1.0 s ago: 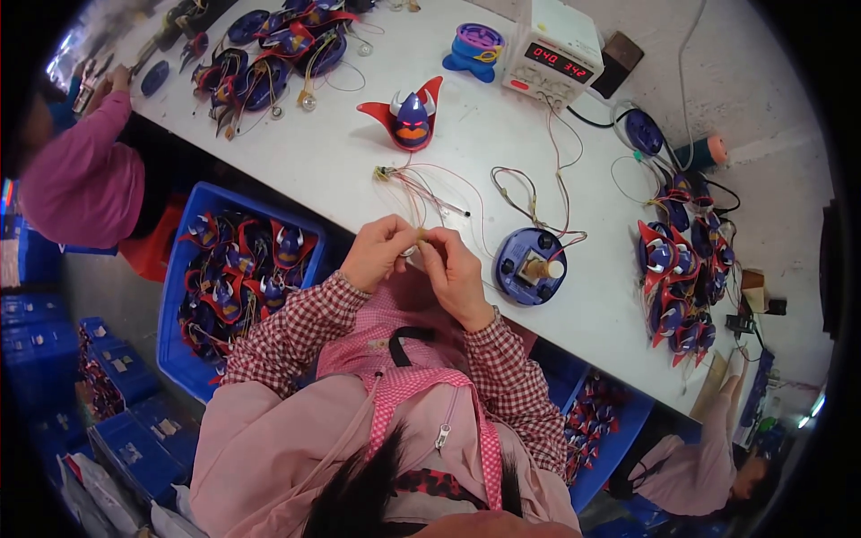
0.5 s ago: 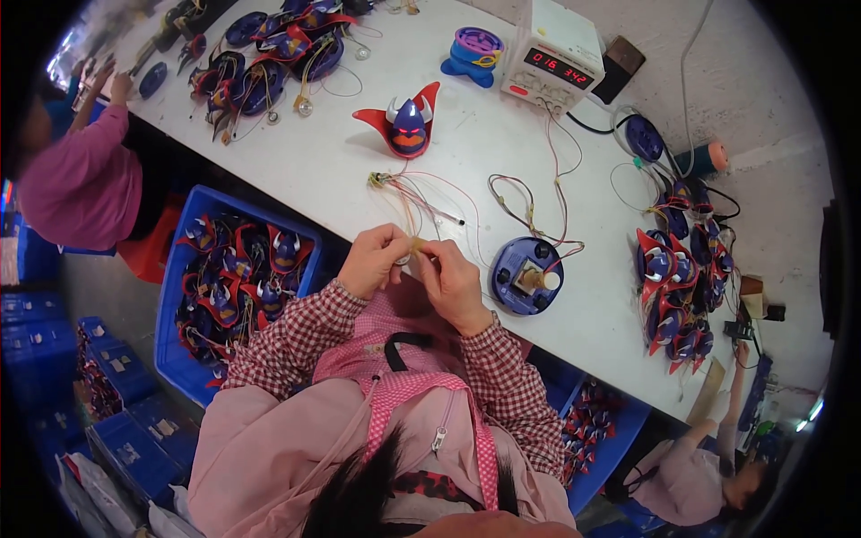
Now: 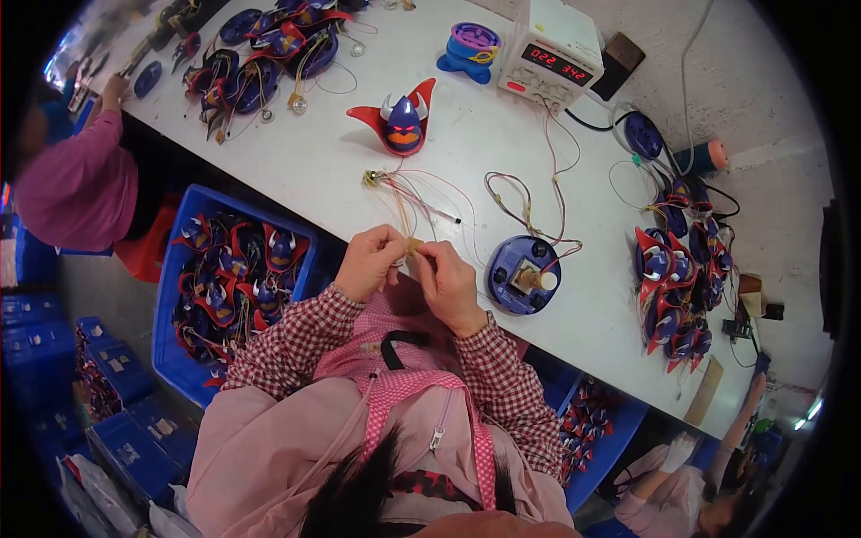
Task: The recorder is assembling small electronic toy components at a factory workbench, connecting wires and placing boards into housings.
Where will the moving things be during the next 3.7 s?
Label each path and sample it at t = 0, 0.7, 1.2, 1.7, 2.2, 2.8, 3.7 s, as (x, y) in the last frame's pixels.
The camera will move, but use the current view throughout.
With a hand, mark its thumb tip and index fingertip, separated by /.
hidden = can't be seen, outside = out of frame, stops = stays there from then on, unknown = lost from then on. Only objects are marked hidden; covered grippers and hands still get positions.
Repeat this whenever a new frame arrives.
purple horned toy head with red collar: (401, 126) (401, 126) (401, 126) (401, 126) (401, 126) (401, 126) (411, 110)
wire harness with small circuit board and speaker: (405, 203) (407, 205) (411, 202) (402, 205) (402, 205) (402, 205) (430, 192)
test connector block with white knob and leads: (530, 278) (530, 278) (530, 278) (530, 278) (549, 327) (477, 352) (477, 352)
left hand: (406, 241)/(404, 252) (406, 244)/(405, 255) (417, 249)/(411, 257) (504, 329)/(516, 259) (519, 334)/(522, 258) (355, 204)/(333, 177) (391, 146)/(398, 135)
right hand: (417, 258)/(421, 247) (418, 262)/(424, 254) (423, 266)/(429, 255) (527, 298)/(547, 287) (575, 319)/(582, 313) (547, 278)/(570, 259) (389, 184)/(392, 173)

